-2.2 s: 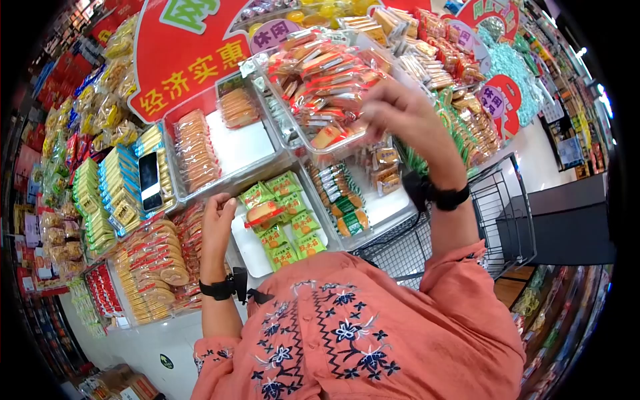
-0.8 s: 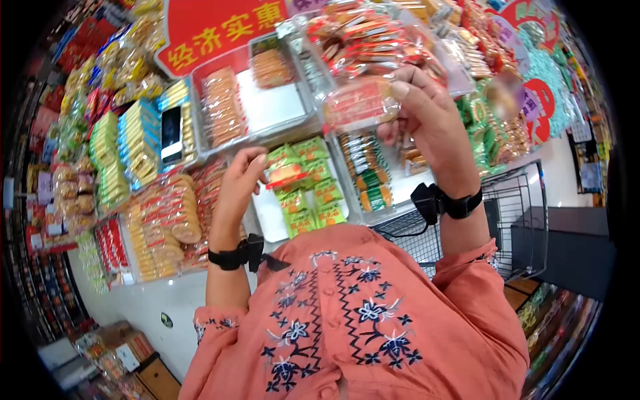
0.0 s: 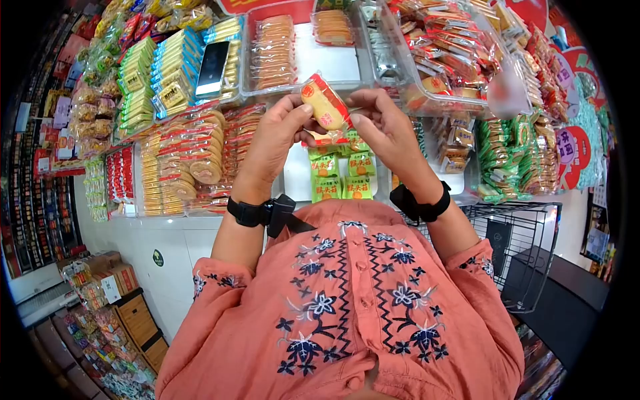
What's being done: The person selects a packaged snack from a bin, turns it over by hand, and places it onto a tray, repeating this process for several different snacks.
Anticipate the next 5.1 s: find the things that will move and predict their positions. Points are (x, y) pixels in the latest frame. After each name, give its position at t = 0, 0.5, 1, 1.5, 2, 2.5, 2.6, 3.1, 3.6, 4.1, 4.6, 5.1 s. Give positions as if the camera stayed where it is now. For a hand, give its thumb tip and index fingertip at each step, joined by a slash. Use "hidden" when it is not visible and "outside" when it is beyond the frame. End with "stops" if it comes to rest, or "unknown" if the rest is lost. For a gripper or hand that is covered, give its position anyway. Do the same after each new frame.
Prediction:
red-edged biscuit packet: (325, 103) (318, 109) (320, 112) (321, 119) (327, 129) hidden hidden hidden hidden hidden hidden hidden
stack of red-edged biscuit packets: (328, 138) (328, 138) (328, 138) (328, 138) (327, 137) (329, 137) (329, 139) (328, 129) (327, 135) (326, 135) (320, 34) (345, 40)
left hand: (307, 104)/(316, 101) (307, 103)/(314, 98) (312, 99)/(316, 96) (316, 113)/(319, 109) (321, 126)/(320, 118) (325, 152)/(321, 132) (324, 157)/(320, 135) (324, 150)/(316, 120) (317, 156)/(313, 126) (317, 152)/(312, 130) (311, 57)/(300, 34) (332, 56)/(328, 36)
right hand: (355, 119)/(354, 101) (338, 118)/(338, 113) (334, 125)/(331, 123) (353, 123)/(355, 123) (336, 131)/(343, 134) (332, 149)/(340, 132) (332, 150)/(336, 133) (337, 145)/(336, 114) (345, 148)/(338, 117) (340, 149)/(333, 120) (343, 86)/(351, 61) (351, 90)/(353, 69)

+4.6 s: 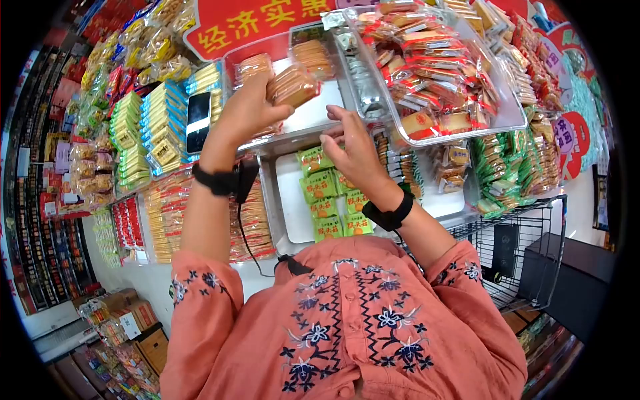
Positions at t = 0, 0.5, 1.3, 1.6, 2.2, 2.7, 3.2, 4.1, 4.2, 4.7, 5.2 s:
stack of red-edged biscuit packets: (293, 87) (327, 76) (327, 75) (320, 78) (308, 85) (302, 89) (305, 90) (315, 84) (316, 84) (319, 78) (322, 76)
black smartphone: (198, 123) (198, 123) (198, 123) (198, 123) (202, 117) (203, 118) (138, 182) (165, 204) stops
left hand: (289, 110)/(275, 85) (313, 97)/(307, 75) (318, 91)/(310, 72) (316, 93)/(304, 70) (218, 115)/(189, 103) (214, 118)/(183, 109) (144, 171)/(124, 163) (225, 133)/(212, 109) (267, 116)/(254, 91) (314, 101)/(297, 92) (320, 91)/(304, 87)
right hand: (325, 138)/(330, 109) (335, 138)/(334, 116) (334, 135)/(332, 120) (326, 118)/(325, 109) (308, 106)/(308, 97) (313, 106)/(309, 97) (313, 105)/(309, 96) (319, 105)/(312, 96) (320, 106)/(313, 97) (322, 103)/(317, 93) (323, 104)/(321, 92)

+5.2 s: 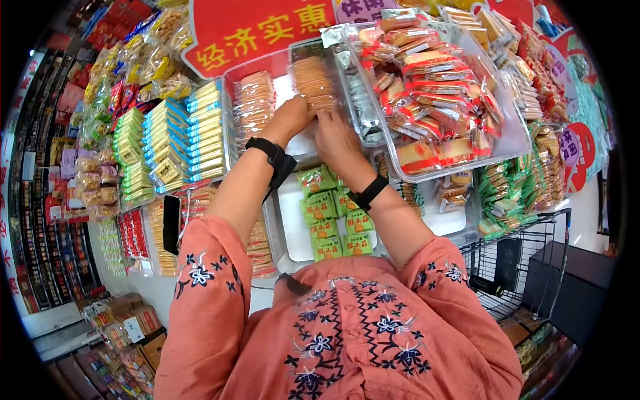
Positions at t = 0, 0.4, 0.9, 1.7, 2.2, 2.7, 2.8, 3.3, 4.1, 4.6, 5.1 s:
stack of red-edged biscuit packets: (321, 99) (320, 102) (321, 105) (320, 106) (321, 121) stops
red-edged biscuit packet: hidden hidden hidden hidden hidden hidden hidden hidden (447, 57) (356, 203) (277, 242)
left hand: (320, 113)/(304, 108) (316, 118)/(296, 109) (314, 125)/(299, 115) (307, 135)/(298, 124) (319, 143)/(314, 128) (329, 202)/(330, 185) (326, 203)/(328, 187) (324, 213)/(326, 196) (303, 245)/(307, 226) (268, 247)/(293, 230) (261, 243)/(276, 232)
right hand: (322, 128)/(320, 115) (322, 129)/(320, 119) (320, 131)/(319, 126) (316, 134)/(314, 128) (360, 210)/(361, 197) (519, 125)/(515, 109) (505, 119)/(503, 98) (464, 72)/(457, 54) (475, 54)/(480, 49) (405, 209)/(401, 202) (300, 239)/(305, 236)

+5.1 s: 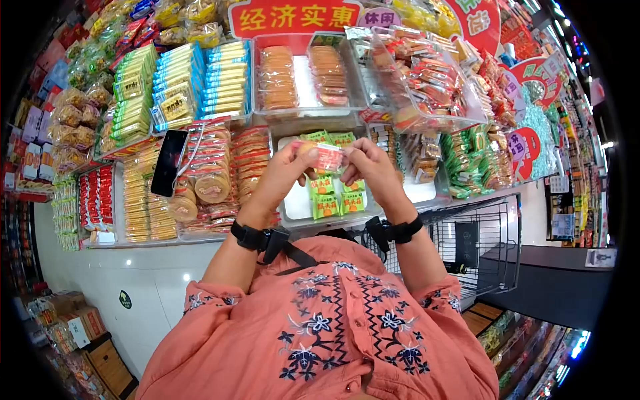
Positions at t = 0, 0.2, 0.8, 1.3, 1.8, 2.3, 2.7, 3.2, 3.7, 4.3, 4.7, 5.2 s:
red-edged biscuit packet: (322, 156) (319, 150) (332, 152) (341, 158) (328, 153) (329, 153) (328, 153) (329, 151) (334, 146) (335, 143) stops
left hand: (314, 151)/(317, 151) (311, 141)/(314, 146) (315, 147)/(316, 154) (329, 152)/(329, 159) (316, 147)/(313, 152) (319, 146)/(316, 151) (320, 145)/(316, 152) (317, 143)/(315, 147) (317, 138)/(320, 142) (317, 137)/(319, 139) (321, 135)/(326, 132) (320, 143)/(320, 128)
right hand: (349, 150)/(347, 154) (346, 146)/(343, 149) (356, 141)/(350, 143) (368, 152)/(363, 154) (352, 145)/(348, 148) (352, 146)/(348, 150) (352, 146)/(348, 150) (353, 143)/(349, 148) (360, 141)/(354, 145) (361, 140)/(354, 142) (366, 138)/(356, 134) (359, 144)/(354, 137)

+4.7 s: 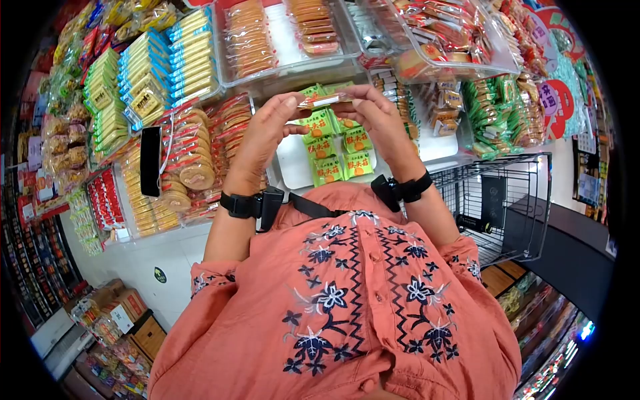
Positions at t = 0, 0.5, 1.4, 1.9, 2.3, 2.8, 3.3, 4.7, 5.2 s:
red-edged biscuit packet: (320, 101) (316, 102) (324, 110) (322, 121) stops
red-edged biscuit packet: hidden hidden hidden hidden hidden (451, 31) (472, 27) (325, 89) (324, 85)
left hand: (294, 103)/(303, 96) (296, 112)/(296, 91) (316, 104)/(315, 103) (310, 115)/(308, 108) (318, 90)/(318, 81) (317, 105)/(318, 97) (317, 97)/(326, 96) (291, 86)/(302, 84) (299, 86)/(296, 71)
right hand: (355, 98)/(343, 93) (348, 106)/(340, 97) (362, 107)/(357, 102) (411, 100)/(402, 94) (486, 32)/(485, 29) (462, 34)/(473, 32) (511, 46)/(510, 40) (349, 103)/(350, 78) (348, 90)/(349, 73)

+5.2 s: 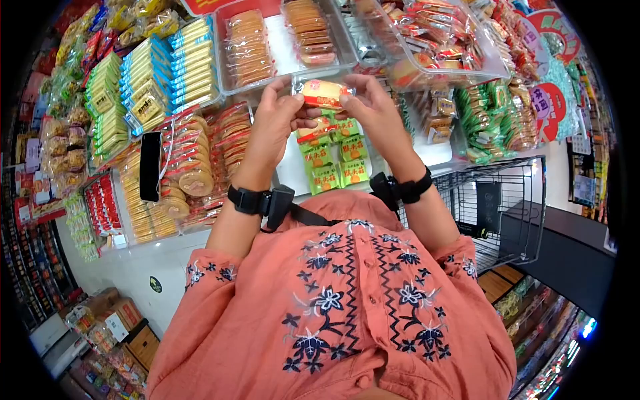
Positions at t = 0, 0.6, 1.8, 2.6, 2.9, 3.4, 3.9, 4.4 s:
red-edged biscuit packet: (322, 94) (317, 123) (319, 126) (319, 126) (319, 126) (319, 126) (319, 126) hidden
red-edged biscuit packet: hidden hidden (446, 18) (464, 31) (399, 57) (325, 94) (321, 91) (320, 120)
left hand: (298, 94)/(295, 80) (305, 125)/(296, 120) (301, 108)/(297, 100) (306, 109)/(304, 105) (301, 101)/(308, 101) (286, 91)/(297, 90) (292, 95)/(294, 86) (305, 117)/(301, 111)
right hand: (345, 98)/(346, 82) (329, 115)/(331, 104) (462, 34)/(463, 26) (498, 36)/(488, 34) (437, 44)/(427, 46) (358, 108)/(347, 90) (353, 97)/(343, 79) (340, 118)/(335, 105)

